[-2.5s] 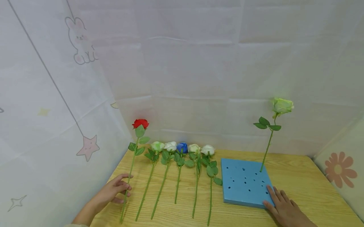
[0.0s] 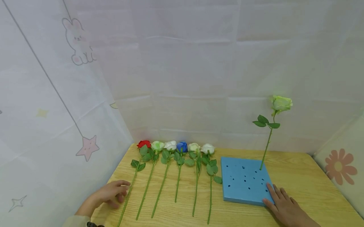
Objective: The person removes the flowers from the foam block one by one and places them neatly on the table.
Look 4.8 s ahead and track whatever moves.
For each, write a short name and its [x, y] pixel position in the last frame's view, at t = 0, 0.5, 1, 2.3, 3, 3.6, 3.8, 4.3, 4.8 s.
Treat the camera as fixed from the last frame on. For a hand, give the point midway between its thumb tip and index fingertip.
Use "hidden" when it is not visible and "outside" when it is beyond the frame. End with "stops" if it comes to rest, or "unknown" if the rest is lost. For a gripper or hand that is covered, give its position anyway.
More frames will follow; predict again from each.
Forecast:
pale green rose with stem: [271, 129] [271, 129] [271, 129] [271, 129] [271, 129] [271, 129] [271, 129] [274, 130] [279, 130]
left hand: [125, 186] [140, 176] [161, 168] [212, 159] [250, 157] [261, 149] [262, 148] [264, 149] [268, 147]

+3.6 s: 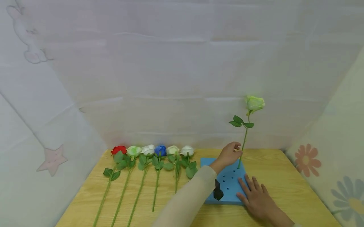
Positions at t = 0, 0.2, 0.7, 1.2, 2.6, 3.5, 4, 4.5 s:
pale green rose with stem: [247, 129] [247, 129] [249, 130] [253, 129] [220, 131] [189, 139] [163, 145] [130, 153]
left hand: [238, 148] [239, 147] [241, 148] [245, 146] [217, 150] [186, 158] [160, 163] [127, 168]

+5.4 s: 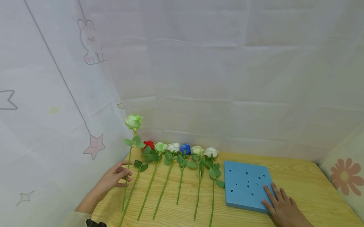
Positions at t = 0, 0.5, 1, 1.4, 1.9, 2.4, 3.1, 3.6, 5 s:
pale green rose with stem: [130, 154] [126, 157] [125, 161] [126, 164] [126, 167] [127, 168] [129, 168] [132, 167] [129, 167]
left hand: [126, 165] [121, 167] [118, 171] [117, 176] [116, 179] [117, 181] [119, 180] [121, 178] [118, 178]

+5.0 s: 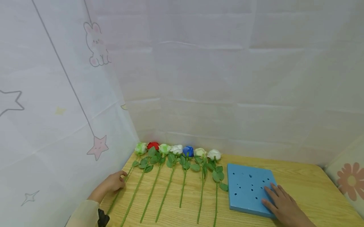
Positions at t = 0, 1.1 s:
left hand: [121, 180] [125, 170]
right hand: [257, 195] [250, 187]

